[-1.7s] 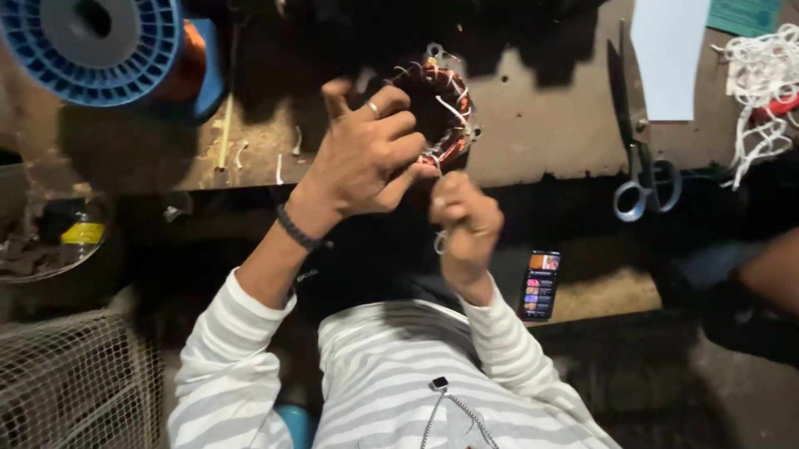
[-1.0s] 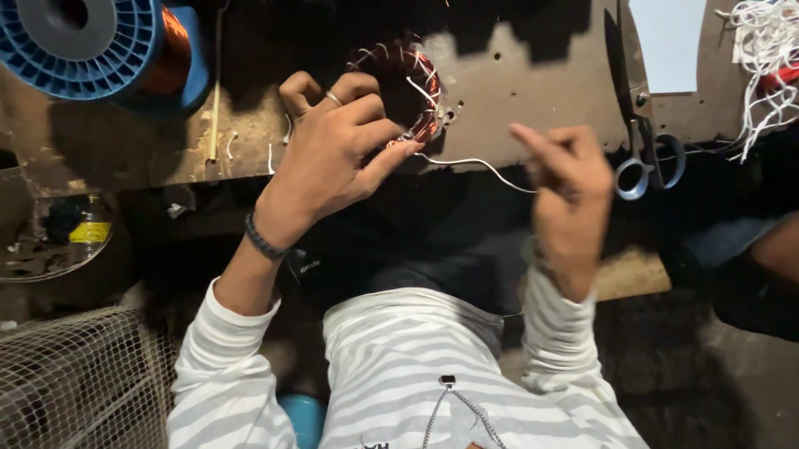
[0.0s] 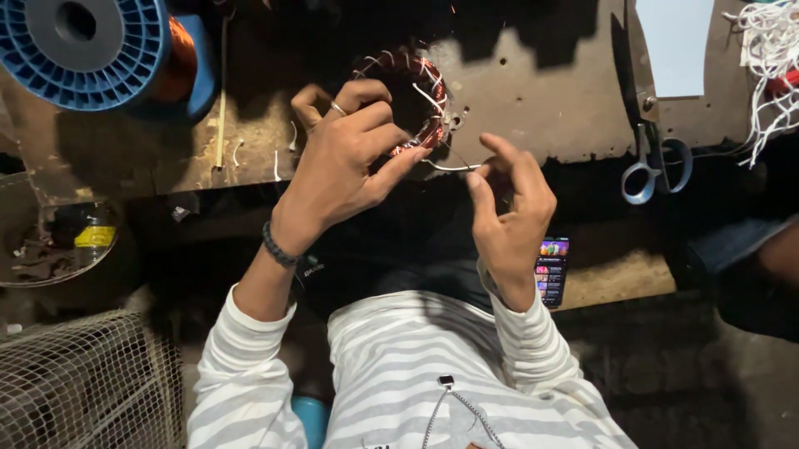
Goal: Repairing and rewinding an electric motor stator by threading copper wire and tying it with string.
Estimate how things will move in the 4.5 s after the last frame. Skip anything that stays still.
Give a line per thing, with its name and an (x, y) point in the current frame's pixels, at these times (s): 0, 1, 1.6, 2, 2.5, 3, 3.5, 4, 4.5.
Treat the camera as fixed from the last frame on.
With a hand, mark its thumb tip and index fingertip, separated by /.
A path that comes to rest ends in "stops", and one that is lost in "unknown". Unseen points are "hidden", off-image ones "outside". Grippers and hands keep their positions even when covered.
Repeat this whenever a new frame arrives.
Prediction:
white tying string: (457, 168) (504, 183) (449, 187) (437, 203) (485, 185) (443, 171) (411, 207) (406, 193) (504, 206)
left hand: (423, 156)/(412, 145) (427, 162)/(425, 131) (433, 174)/(401, 150) (419, 175)/(384, 158) (430, 159)/(406, 158) (432, 159)/(412, 154) (431, 160)/(405, 155) (433, 156)/(415, 145) (429, 158)/(408, 150)
right hand: (473, 173)/(486, 131) (655, 208)/(645, 212) (452, 191)/(441, 209) (446, 199)/(449, 213) (541, 182)/(554, 147) (491, 227)/(496, 205) (411, 228)/(410, 216) (394, 227)/(389, 229) (621, 227)/(624, 207)

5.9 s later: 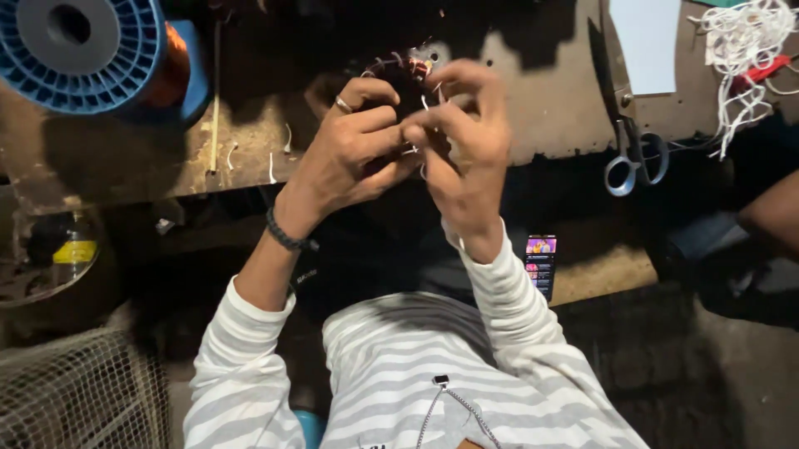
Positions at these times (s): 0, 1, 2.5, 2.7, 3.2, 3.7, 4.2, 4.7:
copper-wound motor stator: (399, 102) (404, 112) (402, 104) (401, 104) (400, 104) (400, 107) (388, 101) (382, 117)
white tying string: (417, 152) (431, 155) (481, 175) (447, 174) (426, 161) (396, 173) (366, 186) (334, 200)
left hand: (415, 161)/(411, 137) (418, 163)/(418, 132) (417, 152)/(406, 159) (415, 154)/(407, 154) (416, 149)/(397, 153) (412, 166)/(410, 150) (403, 190)/(416, 171) (306, 197)/(340, 221)
right hand: (418, 128)/(427, 112) (437, 158)/(446, 157) (578, 140)/(606, 102) (484, 178)/(488, 173) (435, 168)/(440, 160) (425, 140)/(421, 115) (363, 217)/(355, 149) (346, 170)/(347, 104)

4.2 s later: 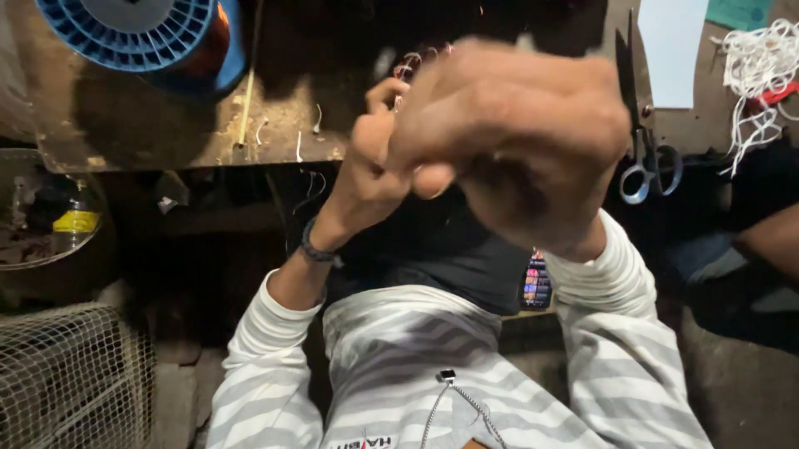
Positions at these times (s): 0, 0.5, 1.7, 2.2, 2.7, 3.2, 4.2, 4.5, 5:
copper-wound motor stator: (431, 75) (413, 94) (410, 81) stops
white tying string: (390, 164) (358, 174) (413, 141) (417, 126) (396, 125) (396, 161) (408, 143) (415, 120) (407, 147)
left hand: (429, 169)/(443, 152) (328, 169)/(359, 197) (399, 138)/(417, 127) (412, 132)/(415, 129) (396, 128)/(388, 118) (379, 133)/(416, 136) (417, 149)/(431, 132) (414, 119)/(407, 108) (399, 129)/(417, 128)
right hand: (411, 178)/(415, 106) (367, 148)/(380, 79) (453, 148)/(438, 144) (428, 106)/(426, 110) (396, 102)/(405, 103) (415, 167)/(426, 119) (409, 126)/(421, 118) (426, 92)/(422, 99) (411, 128)/(422, 99)

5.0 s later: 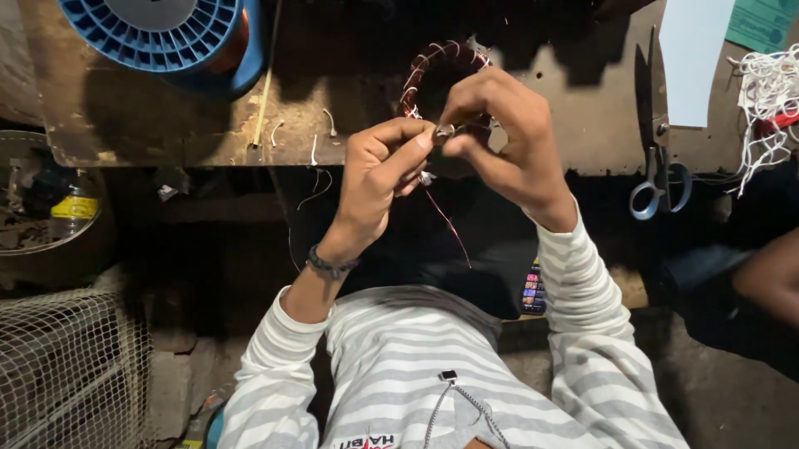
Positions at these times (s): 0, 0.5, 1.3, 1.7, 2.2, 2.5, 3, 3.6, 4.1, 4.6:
white tying string: (431, 156) (432, 159) hidden hidden (396, 138) (397, 139) (381, 136) (404, 191) (404, 201) hidden
large blue-handled scissors: (657, 142) (657, 142) (655, 151) (622, 181) (450, 241) (427, 218) (463, 197) (657, 121) stops
left hand: (424, 137)/(441, 137) (413, 186)/(416, 180) (452, 156)/(452, 130) (408, 142)/(397, 142) (382, 140)/(388, 142) (383, 144)/(387, 143) (372, 142)/(374, 141) (384, 182)/(396, 187) (415, 216)/(405, 172) (417, 231)/(414, 200)
right hand: (438, 137)/(452, 110) (439, 109)/(440, 102) (644, 209)/(666, 195) (555, 240)/(555, 219) (490, 303)/(453, 300) (478, 276)/(428, 277) (455, 243)/(451, 257) (454, 228)/(482, 163) (429, 209)/(425, 197) (550, 224)/(527, 188)

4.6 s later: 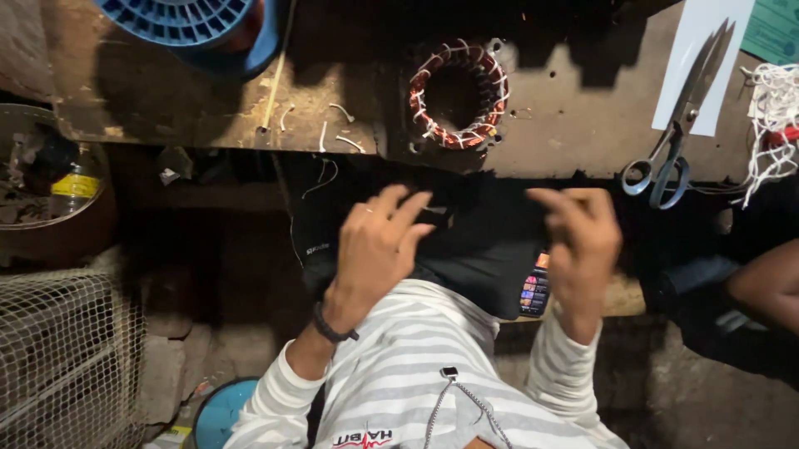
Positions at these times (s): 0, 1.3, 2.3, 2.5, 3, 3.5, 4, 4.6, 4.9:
copper-wound motor stator: (458, 96) (470, 72) (457, 95) (472, 97) (493, 99) (490, 103) (490, 103) (490, 103) (468, 102)
left hand: (426, 226)/(425, 194) (366, 126)/(361, 111) (415, 150)/(399, 106) (455, 174)/(466, 111) (454, 183)/(464, 134) (495, 70)/(502, 21) (498, 67)/(499, 53) (417, 40)/(431, 15) (430, 145)/(447, 137)
right hand: (561, 226)/(540, 189) (433, 135)/(469, 89) (523, 79)/(492, 78) (524, 110)/(524, 135) (482, 116)/(540, 19) (574, 4)/(562, 14) (579, 94)/(602, 71) (572, 89)/(560, 62) (553, 126)/(573, 93)

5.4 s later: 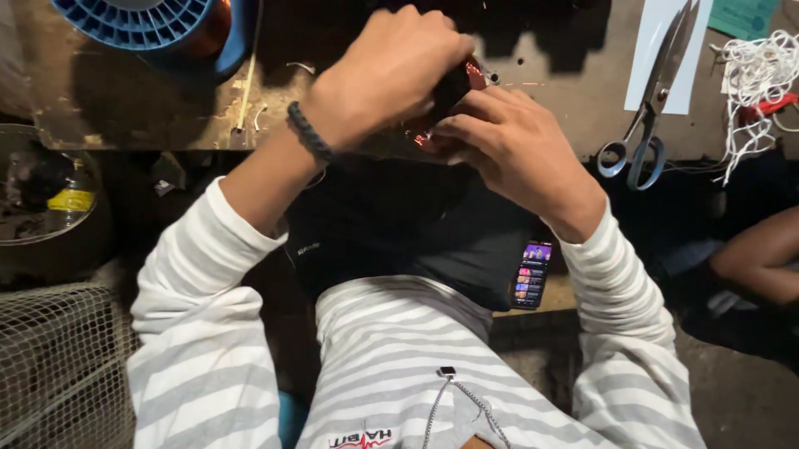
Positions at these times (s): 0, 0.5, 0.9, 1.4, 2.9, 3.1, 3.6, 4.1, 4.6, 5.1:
copper-wound motor stator: (439, 102) (443, 95) (439, 97) (439, 97) (452, 97) (462, 98) (462, 99) (434, 98) stops
left hand: (432, 80)/(452, 55) (426, 85)/(455, 61) (421, 89)/(469, 56) (417, 71)/(474, 47) (427, 73)/(467, 35) (445, 78)/(472, 40) (482, 85)/(516, 72) (430, 75)/(456, 57) (428, 81)/(450, 52) (450, 86)/(473, 63)
right hand: (451, 157)/(435, 129) (454, 151)/(431, 134) (437, 152)/(429, 137) (456, 164)/(429, 132) (446, 144)/(432, 119) (460, 139)/(457, 125) (448, 157)/(457, 134) (452, 146)/(429, 122) (440, 161)/(434, 131) (440, 164)/(436, 118)

